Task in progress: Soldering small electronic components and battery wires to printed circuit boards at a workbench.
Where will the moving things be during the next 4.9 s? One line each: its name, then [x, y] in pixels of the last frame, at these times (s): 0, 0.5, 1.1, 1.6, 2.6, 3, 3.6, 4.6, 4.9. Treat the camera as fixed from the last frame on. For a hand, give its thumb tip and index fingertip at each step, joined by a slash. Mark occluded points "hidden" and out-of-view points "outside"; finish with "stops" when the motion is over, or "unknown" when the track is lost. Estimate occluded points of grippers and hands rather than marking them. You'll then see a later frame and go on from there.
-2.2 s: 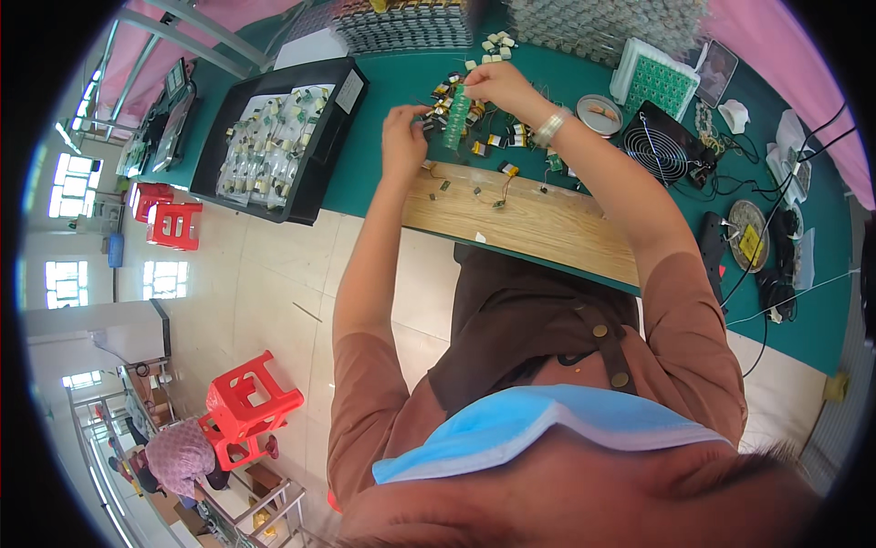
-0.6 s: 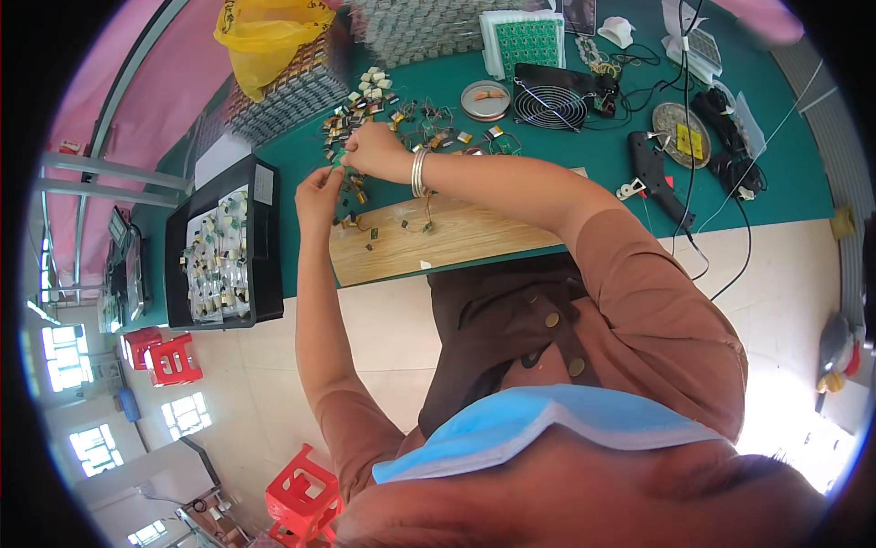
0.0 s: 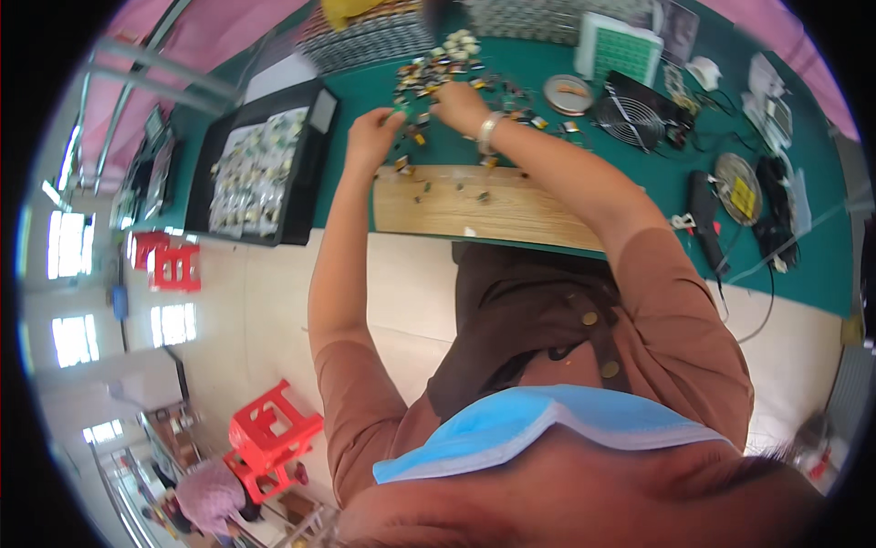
green circuit board strip: [401, 111] [395, 118] [384, 124] [393, 131] [361, 134] [372, 132] [355, 134] hidden hidden
left hand: [401, 116]/[393, 116] [392, 127]/[390, 120] [384, 131]/[383, 118] [384, 136]/[386, 125] [356, 141]/[352, 130] [363, 136]/[369, 128] [357, 140]/[349, 132] [355, 145]/[352, 142] [495, 90]/[518, 97]
right hand: [432, 108]/[439, 106] [396, 110]/[395, 111] [398, 120]/[412, 120] [387, 120]/[389, 121] [359, 126]/[367, 128] [370, 119]/[373, 124] [359, 136]/[361, 133] [410, 123]/[418, 121] [562, 236]/[562, 228]

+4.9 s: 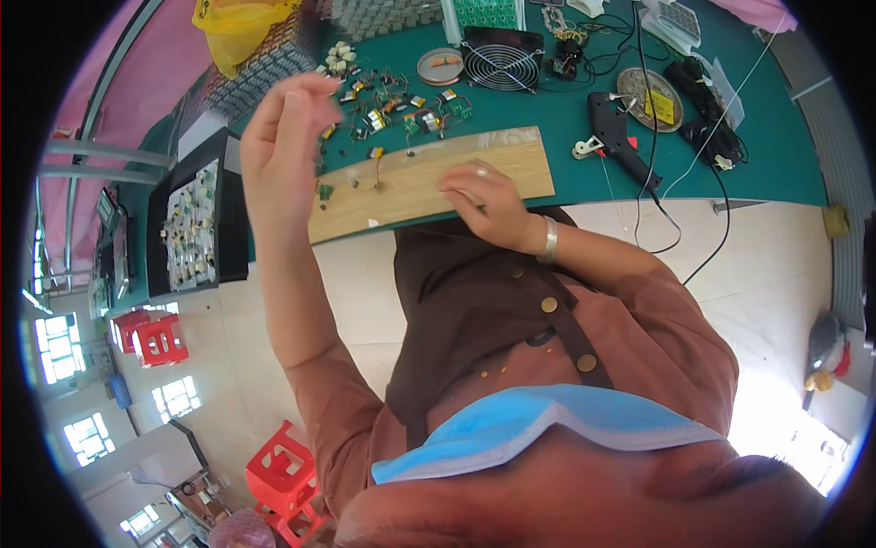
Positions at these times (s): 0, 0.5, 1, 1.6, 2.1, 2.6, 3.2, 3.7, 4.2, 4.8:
black soldering gun with red trigger: [609, 127] [609, 127] [609, 127] [609, 127] [609, 127] [640, 116] [650, 103] [628, 129] [597, 131] [610, 136]
small green circuit board with wired battery: hidden hidden [426, 116] [434, 93] [508, 159] [499, 164] stops
left hand: [296, 92]/[325, 87] outside [456, 161]/[450, 144] [419, 94]/[422, 96] [472, 173]/[483, 160] [477, 178]/[475, 163] [483, 184]/[477, 164] [484, 162]/[479, 144] [357, 93]/[359, 92] [340, 59]/[339, 55]
right hand: [450, 198]/[448, 191] [564, 207]/[572, 178] [614, 193]/[618, 170] [625, 178]/[631, 145] [632, 180]/[637, 139] [645, 158]/[658, 122] [640, 142]/[627, 133] [623, 171]/[615, 155] [602, 174]/[578, 153] [608, 174]/[589, 155]

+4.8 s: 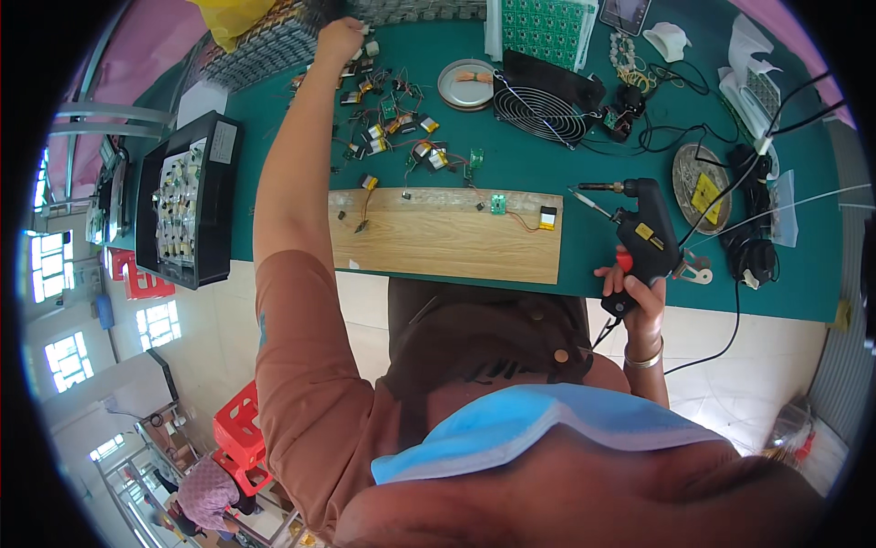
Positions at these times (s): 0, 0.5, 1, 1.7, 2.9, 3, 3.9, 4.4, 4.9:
black soldering gun with red trigger: [649, 237] [647, 227] [650, 226] [642, 234] [573, 265] stops
small white component: hidden hidden [380, 33] [458, 233] hidden hidden hidden hidden hidden
left hand: [362, 36]/[362, 30] [352, 48]/[356, 38] [384, 41]/[375, 32] [467, 241]/[455, 227] [481, 225]/[478, 220] [482, 225]/[480, 219] unknown
right hand: [630, 280]/[617, 245] [633, 272]/[620, 239] [633, 272]/[621, 238] [624, 284]/[614, 249] [551, 304]/[558, 288] stops

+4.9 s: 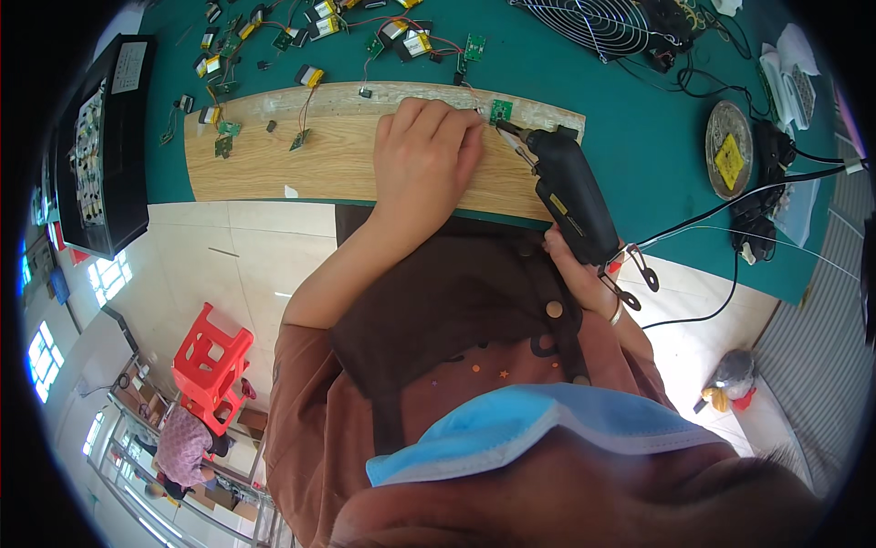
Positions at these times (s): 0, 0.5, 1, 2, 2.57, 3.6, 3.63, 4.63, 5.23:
left hand: [473, 132]/[474, 124] [474, 131]/[475, 124] [463, 124]/[452, 116] [449, 130]/[447, 129] [470, 133]/[465, 128] stops

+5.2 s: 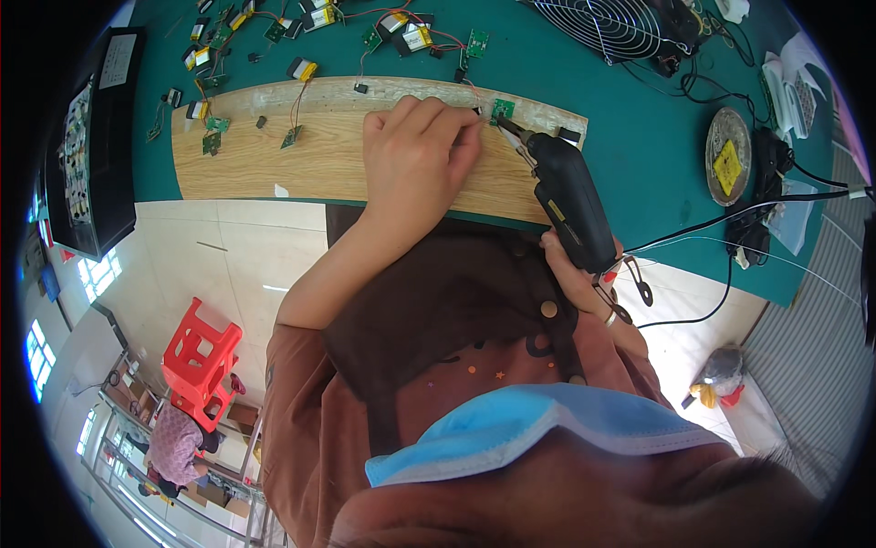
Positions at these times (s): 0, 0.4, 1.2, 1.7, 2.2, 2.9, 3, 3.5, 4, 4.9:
black soldering gun with red trigger: [569, 201] [579, 200] [573, 199] [571, 200] [583, 200] [618, 201] [621, 199] [659, 187] [666, 178] [664, 132]
small green circuit board with wired battery: [504, 112] [504, 112] [504, 112] [504, 112] [504, 112] [527, 133] [534, 135] [482, 78] [146, 100] hidden
left hand: [471, 133]/[469, 126] [472, 132]/[470, 126] [472, 131]/[468, 126] [472, 131]/[468, 126] [472, 132]/[468, 127] [489, 109]/[498, 97] [497, 112]/[505, 100] [452, 63]/[448, 53] unknown
right hand: [541, 243]/[555, 218] [539, 243]/[550, 222] [540, 242]/[552, 219] [541, 241]/[554, 215] [542, 242]/[551, 226] [571, 239]/[576, 205] [573, 237]/[577, 204] [607, 221]/[609, 187] [623, 214]/[619, 173] [642, 221]/[616, 187]

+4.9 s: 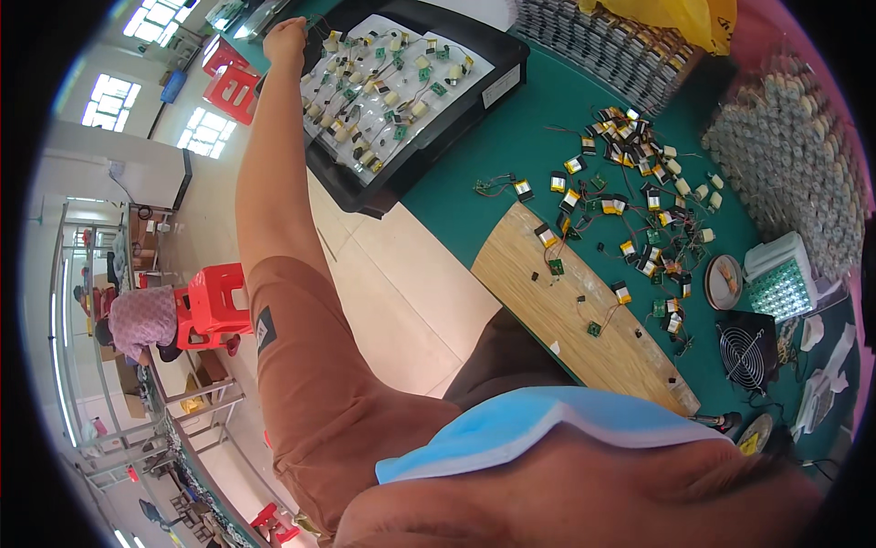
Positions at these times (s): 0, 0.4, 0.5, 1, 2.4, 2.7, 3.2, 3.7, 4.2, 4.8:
black soldering gun with red trigger: [725, 422] [724, 422] [723, 423] [721, 423] hidden hidden hidden [720, 430] [718, 456] [718, 435]
small green circuit board with wired battery: [326, 40] [336, 26] [340, 23] hidden hidden hidden hidden hidden hidden hidden
left hand: [306, 17]/[304, 20] [316, 6]/[316, 11] [324, 3]/[323, 7] [334, 24]/[325, 31] [354, 112]/[348, 108] [419, 139]/[417, 121] [432, 148]/[434, 131] [396, 72]/[419, 49] [392, 113]/[273, 47] [516, 265]/[446, 202]
right hand: [686, 466]/[683, 442] [694, 463]/[689, 446] [692, 467]/[688, 450] [690, 468]/[687, 449] [715, 447]/[713, 429] [728, 440]/[724, 422] [725, 442]/[720, 424] [700, 453]/[692, 435] [681, 481]/[693, 452] [689, 453]/[717, 455]

